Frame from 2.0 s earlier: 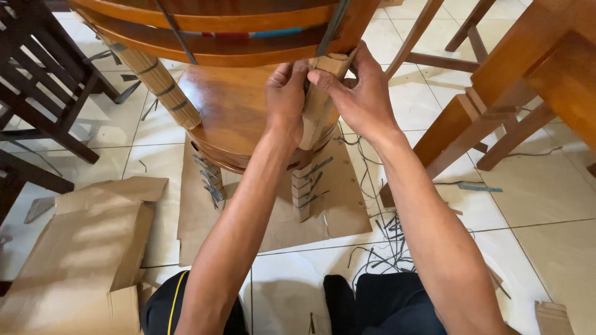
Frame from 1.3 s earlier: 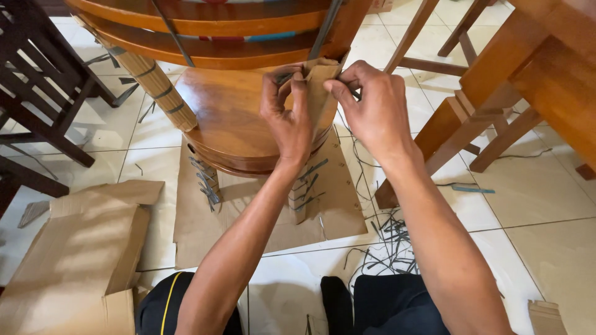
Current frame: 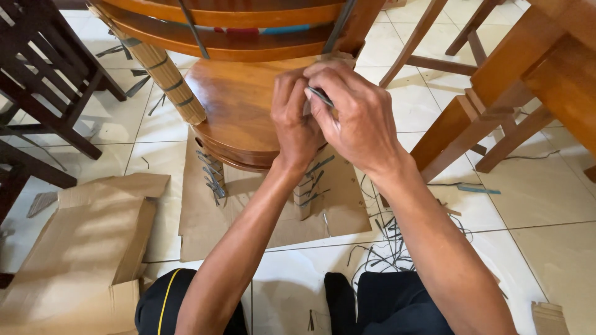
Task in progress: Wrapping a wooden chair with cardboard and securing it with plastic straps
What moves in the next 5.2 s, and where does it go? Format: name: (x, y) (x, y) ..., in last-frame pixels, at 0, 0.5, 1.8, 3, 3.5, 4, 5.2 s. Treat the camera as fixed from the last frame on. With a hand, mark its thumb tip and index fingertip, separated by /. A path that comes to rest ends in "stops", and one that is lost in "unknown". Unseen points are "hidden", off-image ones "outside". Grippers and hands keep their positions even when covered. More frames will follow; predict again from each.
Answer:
dark grey plastic strap: (319, 96) (283, 89) (284, 90) (325, 84) (335, 91) (339, 90) (335, 93)
left hand: (324, 90)/(319, 78) (311, 89)/(308, 72) (309, 95)/(317, 105) (317, 90)/(313, 92) (330, 114)/(324, 117) (336, 113)/(332, 119) (334, 96)/(323, 53)
right hand: (312, 94)/(311, 85) (298, 95)/(292, 85) (291, 97)/(292, 92) (336, 79)/(334, 76) (349, 78)/(349, 73) (351, 72)/(354, 75) (333, 86)/(329, 84)

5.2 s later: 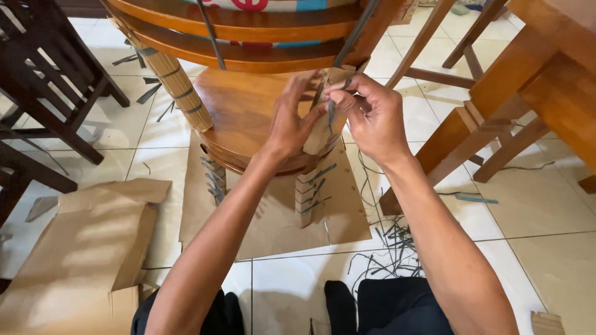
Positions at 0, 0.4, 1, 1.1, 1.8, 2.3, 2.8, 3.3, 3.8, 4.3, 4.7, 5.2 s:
dark grey plastic strap: (332, 100) (329, 102) (342, 99) (342, 99) (330, 85) (331, 82) (330, 85) (337, 85) (335, 83) (336, 84) (330, 92) (351, 81)
left hand: (331, 104)/(320, 63) (326, 89)/(329, 81) (336, 81)/(338, 109) (334, 83)/(337, 101) (303, 77)/(313, 88) (289, 69)/(294, 78) (279, 66)/(283, 72) (292, 67)/(297, 69) (289, 66)/(294, 70) (297, 76)/(306, 87) (329, 103)/(336, 106) (353, 86)/(353, 83)
right hand: (330, 94)/(326, 92) (332, 91)/(324, 89) (340, 89)/(340, 95) (341, 89)/(340, 95) (350, 88)/(351, 92) (358, 83)/(356, 88) (365, 83)/(365, 88) (358, 90)/(356, 88) (347, 91)/(348, 85) (347, 89)/(344, 92) (342, 81)/(340, 78) (341, 84)/(339, 89)

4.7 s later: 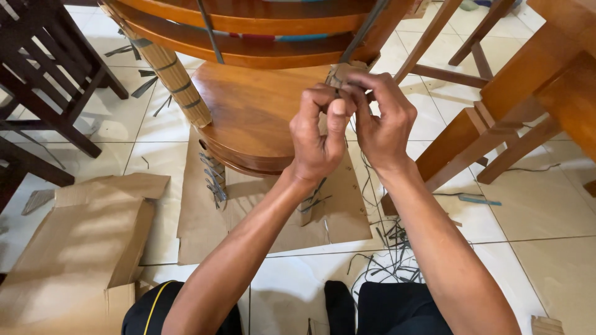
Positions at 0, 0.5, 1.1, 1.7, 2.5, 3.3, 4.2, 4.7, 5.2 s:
dark grey plastic strap: (339, 90) (362, 80) (359, 78) (349, 82) (349, 87) (348, 82) (351, 77) (377, 77) (377, 77)
left hand: (338, 103)/(345, 106) (365, 86)/(364, 83) (338, 94)/(344, 78) (343, 94)/(343, 83) (341, 91)/(341, 81) (346, 91)/(342, 91) (327, 80)/(320, 74) (293, 114)/(288, 99) unknown
right hand: (351, 79)/(349, 76) (351, 82)/(348, 88) (351, 79)/(353, 76) (352, 78)/(361, 79) (354, 90)/(354, 87) (347, 91)/(351, 88) (362, 76)/(367, 79) (358, 160)/(358, 162) (264, 305)/(262, 304)

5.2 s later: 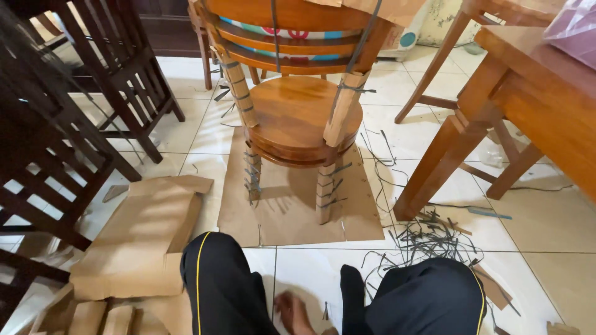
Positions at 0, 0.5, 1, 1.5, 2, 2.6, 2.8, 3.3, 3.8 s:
dark grey plastic strap: hidden hidden hidden hidden hidden hidden hidden (410, 284) (434, 254)
right hand: (279, 301)/(278, 302) (275, 313)/(271, 312) outside/(269, 329) (377, 314)/(379, 302) (436, 313)/(456, 297) (425, 306)/(424, 304) (407, 306)/(407, 300) (404, 287)/(402, 287) (437, 250)/(435, 250)

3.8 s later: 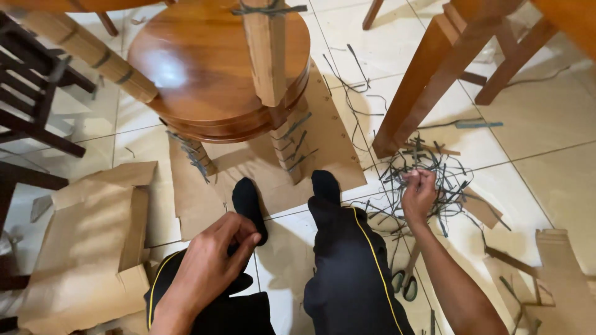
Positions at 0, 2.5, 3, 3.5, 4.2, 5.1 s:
dark grey plastic strap: (413, 176) hidden (329, 78) (292, 42) (283, 26) (266, 22)
left hand: (255, 242)/(251, 239) (263, 78)/(293, 71) (294, 77)/(285, 61) (290, 61)/(273, 55) (231, 34)/(240, 15) (184, 38)/(195, 43)

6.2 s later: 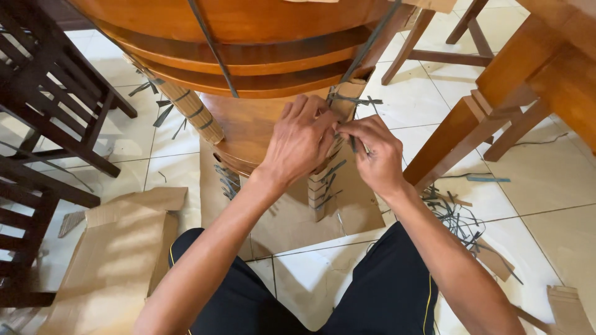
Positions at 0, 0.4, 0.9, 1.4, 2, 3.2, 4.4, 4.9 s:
dark grey plastic strap: (345, 135) (357, 126) (348, 119) (340, 116) (350, 105) (330, 103) (350, 110) (345, 111)
left hand: (334, 122)/(330, 123) (350, 125)/(344, 138) (333, 128)/(338, 126) (297, 100)/(303, 111) (303, 91)/(309, 102) (335, 127)/(340, 128) (336, 116)/(341, 111) (339, 117)/(337, 113)
right hand: (345, 132)/(339, 128) (353, 128)/(350, 133) (374, 120)/(367, 122) (376, 104)/(367, 107) (353, 111)/(354, 106) (337, 105)/(337, 102) (350, 111)/(351, 104) (352, 110)/(350, 105)

